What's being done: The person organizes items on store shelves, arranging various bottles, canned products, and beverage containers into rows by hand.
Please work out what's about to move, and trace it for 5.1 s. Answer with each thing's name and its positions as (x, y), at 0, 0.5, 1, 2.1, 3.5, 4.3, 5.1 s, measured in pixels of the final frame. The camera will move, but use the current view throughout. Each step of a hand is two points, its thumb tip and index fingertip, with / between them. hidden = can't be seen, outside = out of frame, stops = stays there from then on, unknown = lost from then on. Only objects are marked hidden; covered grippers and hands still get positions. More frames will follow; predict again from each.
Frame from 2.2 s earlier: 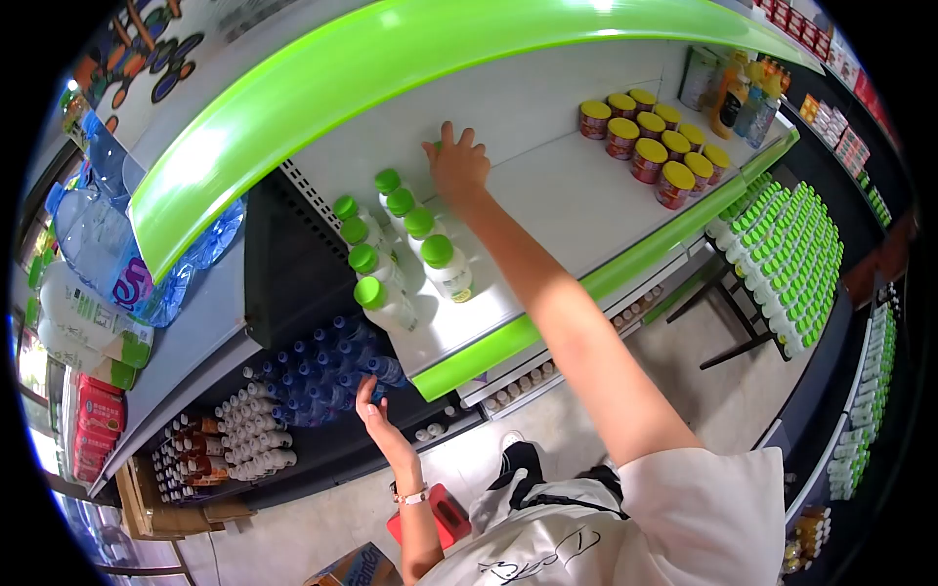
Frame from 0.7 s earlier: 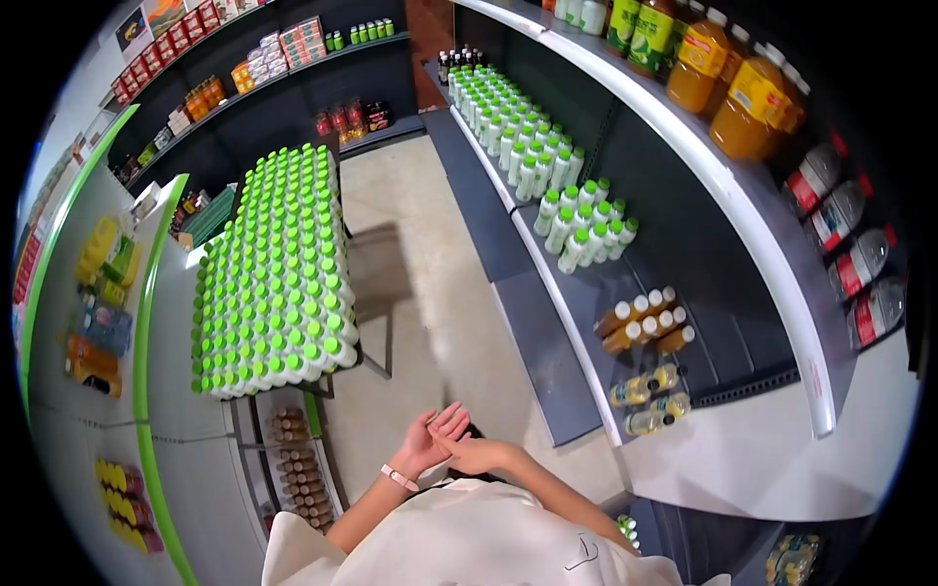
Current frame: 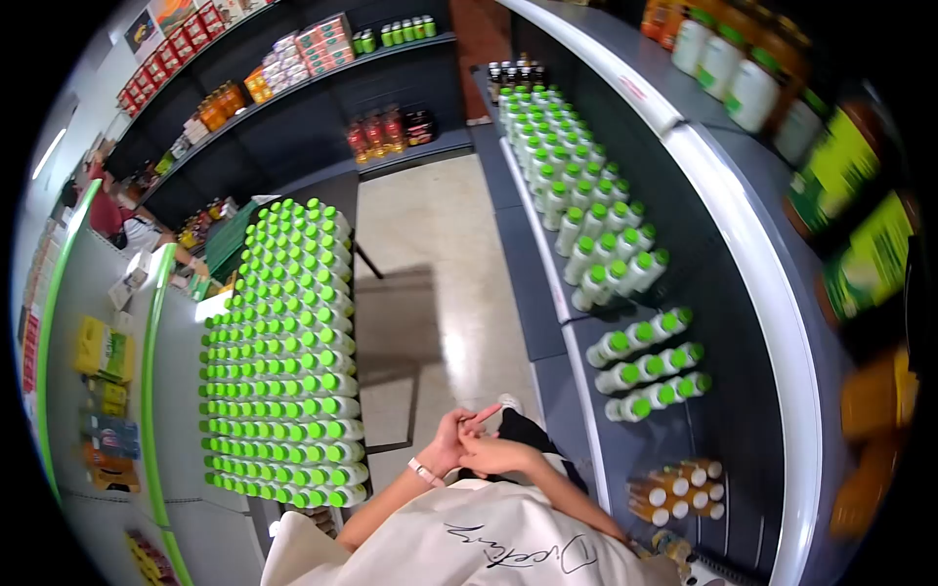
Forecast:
white bottle with green cap: hidden (342, 232) (342, 232) (342, 232) (343, 209) (416, 151) (392, 146)
left hand: (473, 414)/(497, 407) (377, 292)/(398, 285) (332, 164)/(348, 158) (307, 212)/(298, 212) (320, 159)/(315, 171) (406, 98)/(408, 107) (385, 85)/(385, 97)
right hand: (460, 460)/(462, 430) (393, 338)/(382, 326) (332, 191)/(327, 177) (305, 182)/(300, 195) (332, 164)/(319, 180) (406, 88)/(405, 101) (392, 86)/(386, 102)

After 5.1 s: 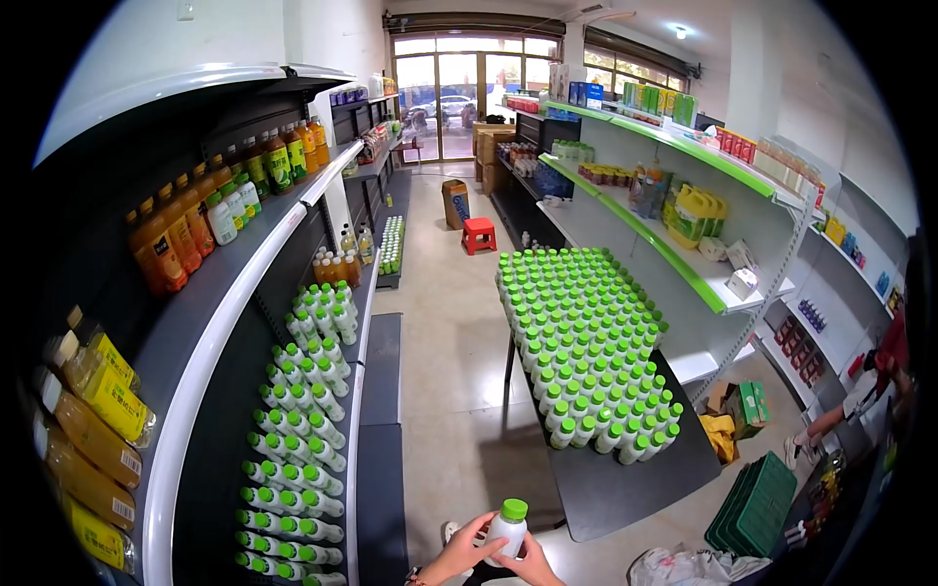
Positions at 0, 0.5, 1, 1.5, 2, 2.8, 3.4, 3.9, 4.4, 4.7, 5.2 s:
white bottle with green cap: (509, 529) (508, 520) (512, 529) (458, 529) (538, 483) (567, 378) (459, 273) (469, 226) (463, 208) (470, 181) (496, 178)
left hand: (505, 542)/(499, 514) (506, 533)/(501, 505) (510, 538)/(506, 520) (449, 539)/(448, 522) (532, 487)/(533, 485) (560, 379)/(565, 374) (453, 272)/(457, 272) (463, 225)/(465, 228) (460, 209)/(462, 213) (467, 181)/(470, 184) (492, 175)/(496, 178)
right hand: (492, 553)/(503, 526) (495, 548)/(509, 517) (494, 555)/(507, 526) (455, 556)/(459, 531) (528, 506)/(543, 479) (550, 387)/(566, 381) (446, 279)/(459, 277) (458, 232)/(467, 231) (456, 206)/(463, 208) (463, 181)/(469, 185) (488, 179)/(495, 182)

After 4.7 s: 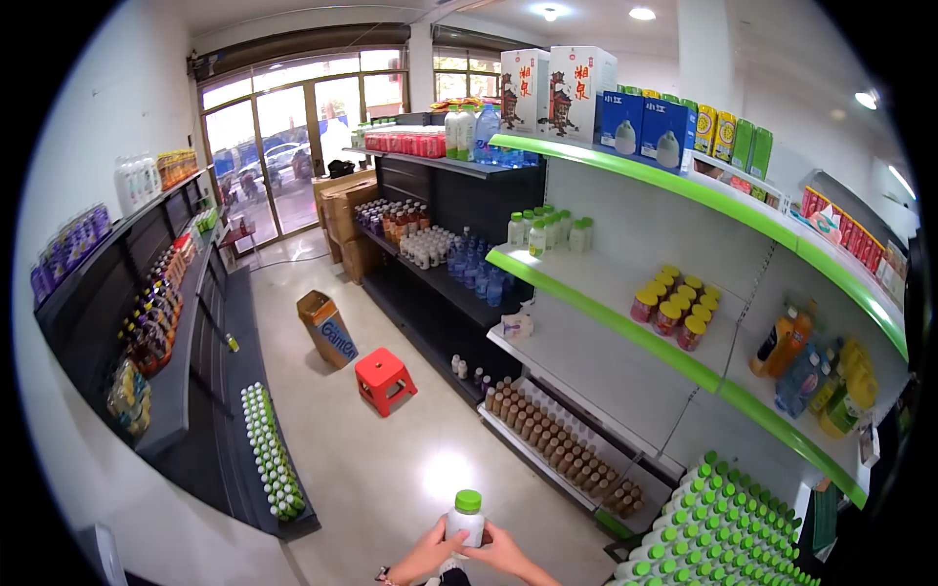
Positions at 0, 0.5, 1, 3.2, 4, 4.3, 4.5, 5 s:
white bottle with green cap: (466, 520) (487, 422) (535, 266) hidden hidden hidden hidden hidden
left hand: (463, 534)/(464, 522) (480, 427)/(482, 416) (522, 272)/(523, 258) (426, 538)/(428, 563) outside unknown
right hand: (457, 549)/(463, 525) (472, 438)/(483, 426) (522, 278)/(544, 266) (305, 349)/(308, 345) outside outside unknown

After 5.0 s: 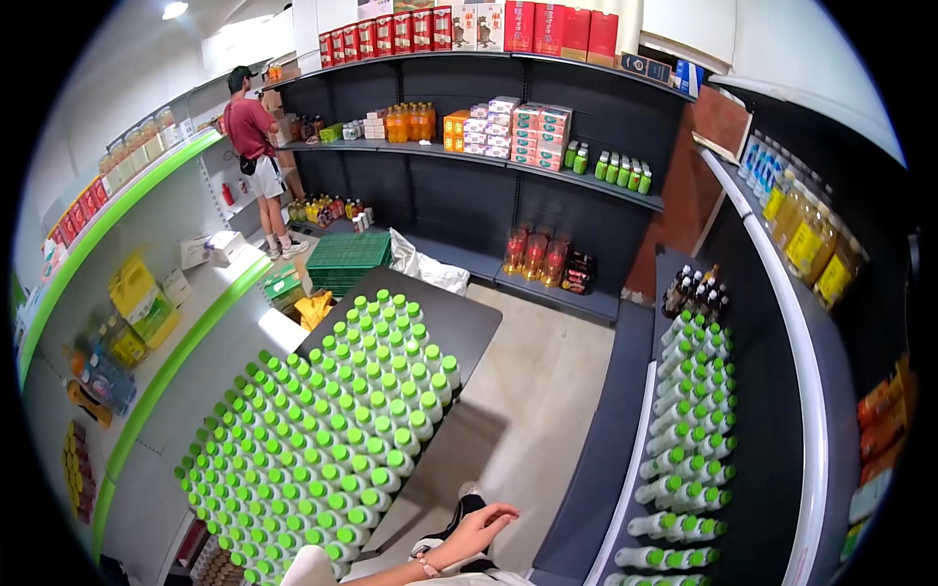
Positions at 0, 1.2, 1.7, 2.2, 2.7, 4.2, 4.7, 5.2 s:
white bottle with green cap: hidden (413, 286) (417, 278) (445, 266) (471, 304) outside hidden hidden
left hand: (508, 516)/(516, 510) (431, 319)/(429, 317) (429, 302)/(405, 301) (456, 295)/(439, 295) (483, 337)/(456, 349) outside outside unknown
right hand: (524, 534)/(523, 534) (547, 318)/(542, 325) (432, 319)/(417, 307) (454, 313)/(445, 302) (484, 341)/(456, 339) outside outside unknown

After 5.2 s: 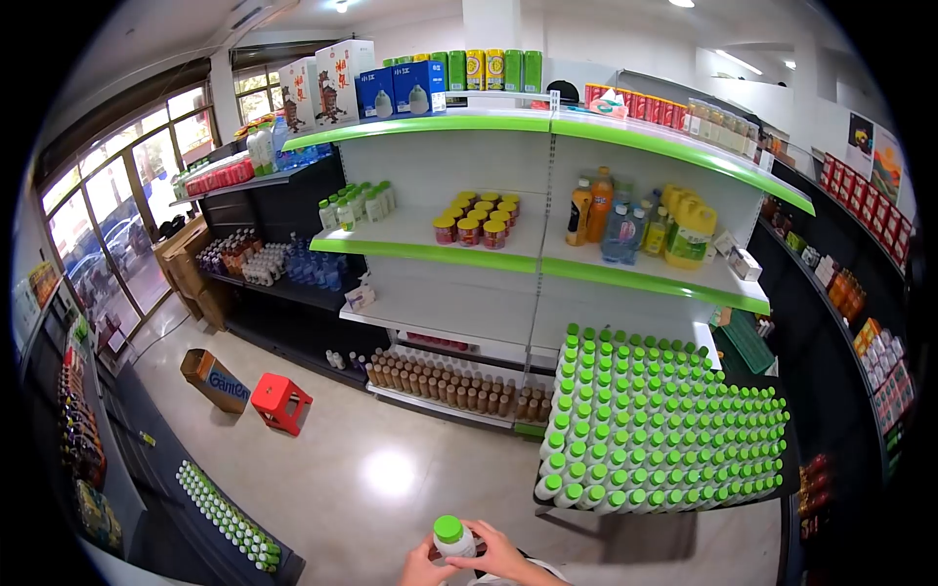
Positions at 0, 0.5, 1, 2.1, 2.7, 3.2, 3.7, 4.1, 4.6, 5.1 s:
white bottle with green cap: (453, 539) (369, 400) (349, 298) (356, 199) (356, 198) hidden hidden hidden hidden hidden
left hand: (461, 560)/(456, 542) (387, 435)/(378, 411) (359, 332)/(358, 317) (358, 219)/(360, 205) (369, 237)/(373, 225) (402, 435)/(421, 440) (531, 516)/(536, 506) (679, 497)/(675, 480) (737, 548)/(721, 536) (781, 568)/(769, 561)
right hand: (450, 558)/(455, 523) (379, 432)/(387, 408) (352, 325)/(364, 312) (355, 212)/(368, 205) (387, 259)/(394, 254) (407, 468)/(414, 469) outside outside outside outside

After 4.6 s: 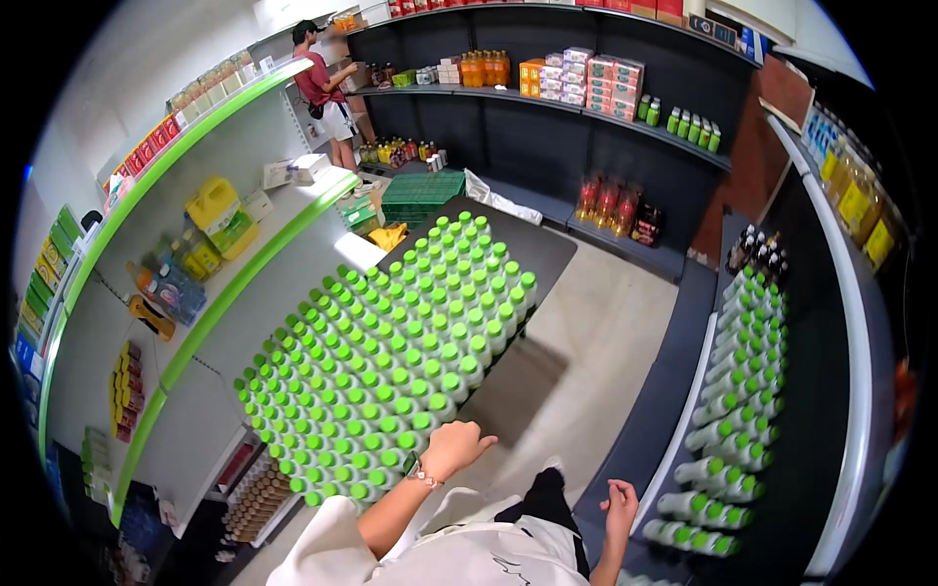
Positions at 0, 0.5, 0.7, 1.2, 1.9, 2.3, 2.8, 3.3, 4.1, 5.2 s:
white bottle with green cap: hidden (534, 282) (534, 282) (534, 282) (534, 282) (483, 234) (510, 232) (556, 214) (624, 222) (589, 253)
left hand: (499, 441)/(470, 445) (615, 368)/(587, 379) (627, 314)/(602, 323) (586, 215)/(570, 229) (516, 216)/(501, 223) (494, 211)/(474, 208) (515, 207)/(504, 210) (571, 177)/(551, 185) (639, 180)/(629, 186) (607, 216)/(596, 235)
right hand: (615, 486)/(612, 483) (670, 370)/(665, 370) (676, 334)/(672, 335) (626, 200)/(622, 203) (525, 198)/(522, 203) (499, 221)/(482, 219) (521, 214)/(503, 212) (572, 180)/(548, 182) (644, 169)/(623, 176) (609, 206)/(587, 220)

